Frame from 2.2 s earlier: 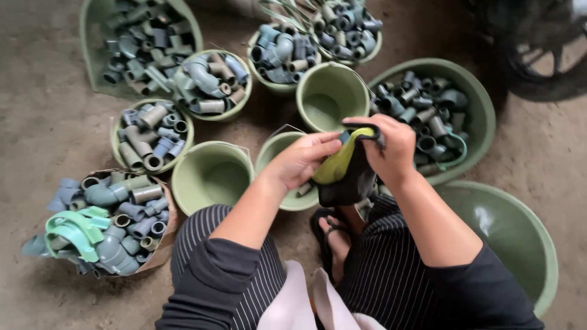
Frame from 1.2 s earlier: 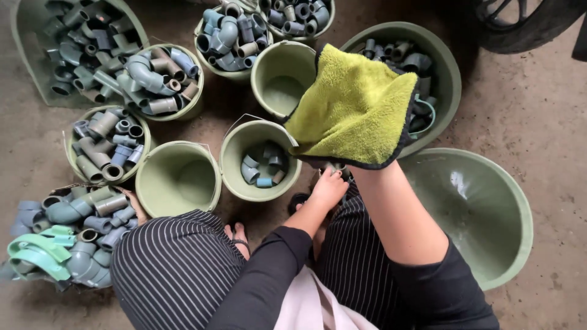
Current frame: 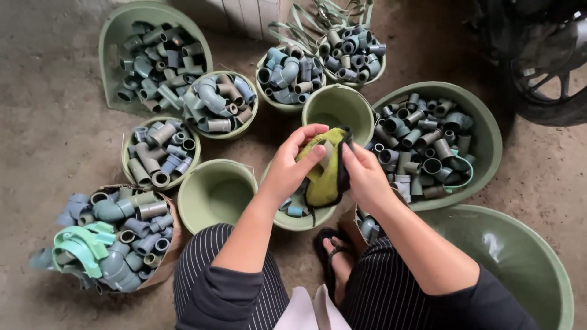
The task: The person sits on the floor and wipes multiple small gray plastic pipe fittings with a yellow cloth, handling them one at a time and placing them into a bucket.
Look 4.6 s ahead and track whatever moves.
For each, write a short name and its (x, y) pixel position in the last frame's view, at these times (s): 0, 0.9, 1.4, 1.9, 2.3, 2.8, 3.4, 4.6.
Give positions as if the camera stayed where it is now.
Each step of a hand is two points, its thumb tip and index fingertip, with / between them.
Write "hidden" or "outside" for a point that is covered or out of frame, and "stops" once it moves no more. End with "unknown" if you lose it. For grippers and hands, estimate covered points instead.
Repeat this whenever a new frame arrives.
yellow and black cloth: (327, 169) (337, 146) (364, 158) (312, 173) (323, 173) (332, 158) (318, 167) (311, 164)
gray straight pipe fitting: (325, 154) (329, 145) (347, 158) (301, 149) (312, 136) (314, 136) (312, 146) (297, 145)
left hand: (326, 149)/(328, 130) (337, 160)/(319, 133) (355, 178)/(338, 151) (277, 125)/(296, 136) (306, 149)/(313, 138) (313, 150)/(290, 115) (309, 148)/(315, 135) (299, 139)/(294, 124)
right hand: (342, 144)/(327, 150) (349, 123)/(337, 128) (388, 124)/(361, 139) (308, 168)/(318, 153) (335, 129)/(333, 149) (332, 129)/(335, 125) (315, 152)/(318, 140) (314, 150)/(316, 131)

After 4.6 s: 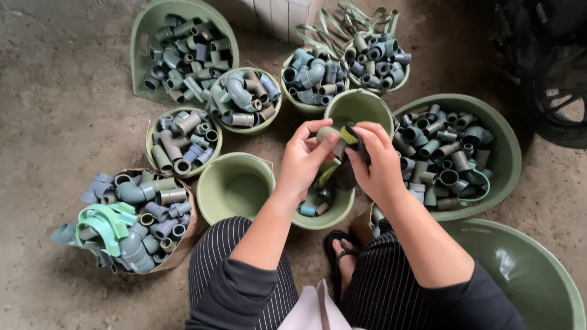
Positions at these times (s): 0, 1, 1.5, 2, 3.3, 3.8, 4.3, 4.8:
yellow and black cloth: (343, 160) (348, 165) (339, 201) (356, 153) (349, 185) (347, 151) (330, 170) (324, 185)
gray straight pipe fitting: (331, 140) (326, 158) (346, 146) (336, 149) (320, 154) (342, 165) (331, 156) (320, 147)
left hand: (334, 135)/(329, 120) (326, 134)/(324, 149) (346, 156)/(338, 130) (325, 135)/(334, 134) (309, 129)/(330, 139) (341, 147)/(342, 128) (317, 134)/(319, 114) (300, 130)/(305, 115)
right hand: (347, 147)/(351, 128) (346, 168)/(346, 152) (351, 147)/(348, 152) (361, 159)/(348, 138) (355, 179)/(368, 126) (362, 152)/(354, 129) (333, 168)/(327, 131) (323, 176)/(336, 128)

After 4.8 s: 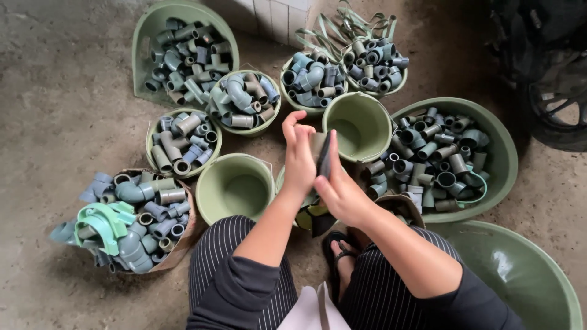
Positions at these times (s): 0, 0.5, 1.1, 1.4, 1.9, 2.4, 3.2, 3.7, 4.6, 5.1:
yellow and black cloth: (321, 183) (330, 187) (349, 141) (323, 150) (335, 164) (403, 155) (411, 150) (434, 142) (306, 207) (317, 162)
gray straight pipe fitting: (317, 147) (327, 141) (333, 143) (311, 130) (322, 147) (327, 170) hidden hidden hidden hidden
left hand: (298, 129)/(303, 115) (330, 141)/(318, 120) (319, 138)/(331, 135) (319, 135)/(324, 136) (313, 128)/(336, 135) (334, 174)/(322, 169) (381, 224)/(379, 222) (380, 235)/(381, 227) (290, 128)/(299, 136) (298, 127)/(318, 146)
right hand: (321, 175)/(333, 128) (339, 148)/(326, 132) (345, 149)/(344, 117) (319, 165)/(309, 136) (336, 154)/(330, 121) (460, 135)/(439, 132) (462, 135)/(446, 123) (464, 145)/(459, 131) (304, 177)/(300, 143) (312, 185)/(309, 150)

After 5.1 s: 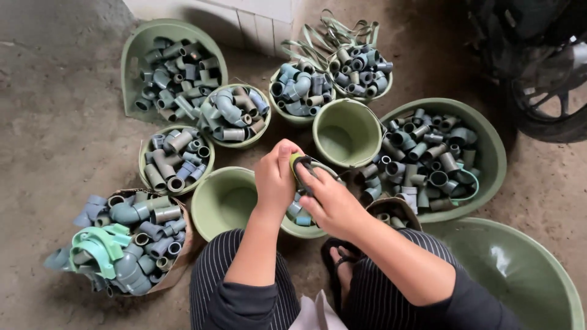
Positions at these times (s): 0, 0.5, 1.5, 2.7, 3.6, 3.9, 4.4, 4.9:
yellow and black cloth: (305, 174) (299, 201) (285, 180) (307, 195) (315, 199) (331, 181) (326, 187) (327, 188)
gray straight pipe fitting: hidden hidden hidden (297, 169) (299, 167) (315, 165) (290, 156) (303, 158)
left hand: (282, 142)/(304, 159) (274, 144)/(300, 156) (273, 159)/(264, 161) (291, 149)/(293, 164) (287, 139)/(293, 183) (325, 182)/(314, 153) (282, 152)/(296, 128) (309, 156)/(307, 139)
right hand: (301, 197)/(296, 162) (307, 191)/(294, 166) (290, 153)/(278, 147) (300, 182)/(299, 171) (309, 185)/(311, 175) (331, 157)/(324, 159) (338, 162)/(334, 149) (325, 168)/(323, 155)

